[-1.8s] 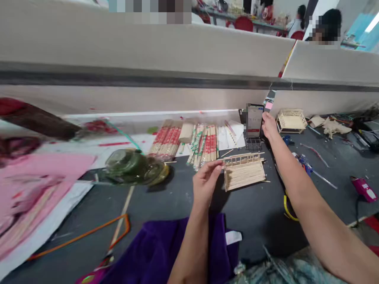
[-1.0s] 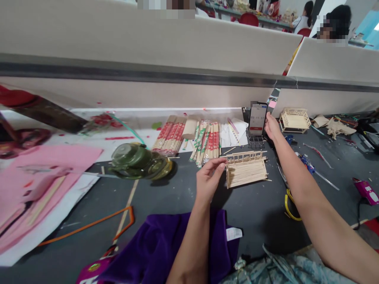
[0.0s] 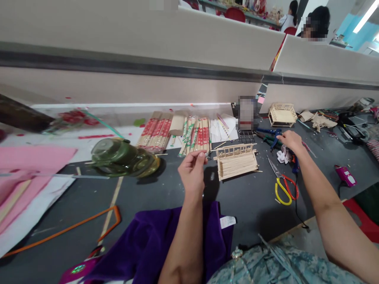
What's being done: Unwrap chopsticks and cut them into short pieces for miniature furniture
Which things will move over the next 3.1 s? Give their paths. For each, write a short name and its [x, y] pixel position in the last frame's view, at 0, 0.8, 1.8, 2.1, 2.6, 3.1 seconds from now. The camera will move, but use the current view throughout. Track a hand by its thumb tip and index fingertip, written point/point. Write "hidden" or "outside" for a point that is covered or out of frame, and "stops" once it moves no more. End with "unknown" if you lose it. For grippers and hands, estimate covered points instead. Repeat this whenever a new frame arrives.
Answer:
blue-handled cutting pliers: [272, 134] [277, 126] [313, 166] [312, 173] [313, 174] [316, 177]
left hand: [204, 153]/[205, 152] [206, 153]/[207, 152] [210, 152]/[210, 152] [212, 153]/[212, 152] stops
right hand: [277, 136]/[282, 141] [282, 134]/[288, 132] [317, 185]/[318, 192] [317, 192]/[319, 199] [314, 182]/[318, 182] [295, 171]/[297, 170]

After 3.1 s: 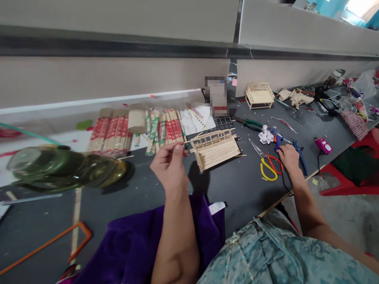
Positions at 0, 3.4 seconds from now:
right hand: [278, 150]/[280, 149] [235, 160]/[233, 153]

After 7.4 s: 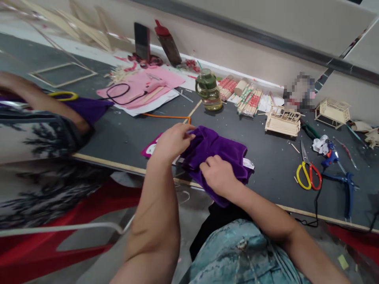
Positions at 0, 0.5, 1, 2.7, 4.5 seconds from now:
purple cloth: [214, 158] [213, 158] [201, 134] [234, 97] [228, 156]
left hand: [192, 136]/[195, 130] [203, 135]/[207, 131] [156, 67]/[152, 65] unknown
right hand: [203, 170]/[201, 170] [217, 165]/[216, 154] [257, 147]/[260, 137] outside [283, 147]/[281, 150]

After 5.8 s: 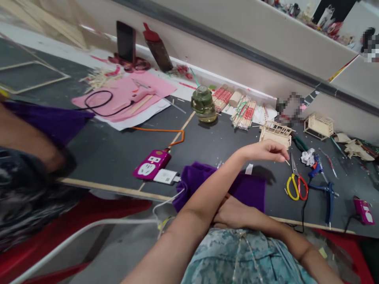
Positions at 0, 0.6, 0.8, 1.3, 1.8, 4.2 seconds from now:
left hand: [286, 163]/[288, 163] [249, 127]/[248, 131] [239, 122]/[237, 129] [234, 123]/[234, 121] [227, 120]/[230, 122] [239, 129]/[239, 126]
right hand: [212, 226]/[205, 229] [246, 153]/[246, 162] [245, 141]/[244, 143] [236, 125]/[236, 118] [235, 119]/[233, 116] [244, 121]/[247, 117]

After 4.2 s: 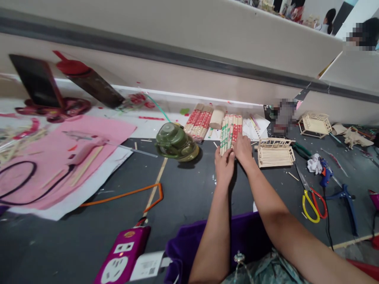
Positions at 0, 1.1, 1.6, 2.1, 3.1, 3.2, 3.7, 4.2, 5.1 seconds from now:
plastic pack of red-wrapped chopsticks: [236, 132] [228, 143] [230, 151] [231, 151] [225, 152] [224, 150] [222, 153] [227, 149] [229, 145]
bunch of green-wrapped chopsticks: [226, 136] hidden hidden [236, 133] stops
left hand: [234, 154]/[232, 150] [220, 150]/[224, 142] [223, 148]/[226, 144] [225, 149]/[234, 142] [213, 149]/[227, 144] [215, 149]/[224, 143] [226, 151]/[221, 148] unknown
right hand: [236, 142]/[239, 135] [224, 167]/[216, 166] [252, 159]/[247, 159] [248, 169]/[242, 160] [242, 176]/[240, 173] [244, 173]/[241, 174] [244, 172]/[246, 166] [240, 175]/[242, 168] [239, 166]/[241, 163]

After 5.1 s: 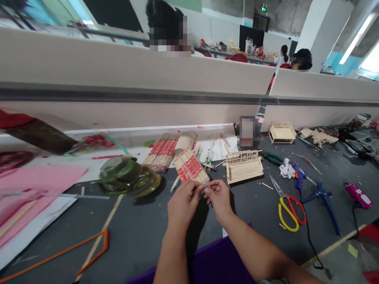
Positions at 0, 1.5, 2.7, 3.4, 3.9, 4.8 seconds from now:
plastic pack of red-wrapped chopsticks: [191, 170] [185, 175] [193, 164] [184, 171] stops
right hand: [205, 189]/[209, 186] [194, 187]/[200, 175] [201, 175]/[200, 170] [200, 192]/[198, 177] [201, 189]/[202, 190] [208, 193]/[205, 192]

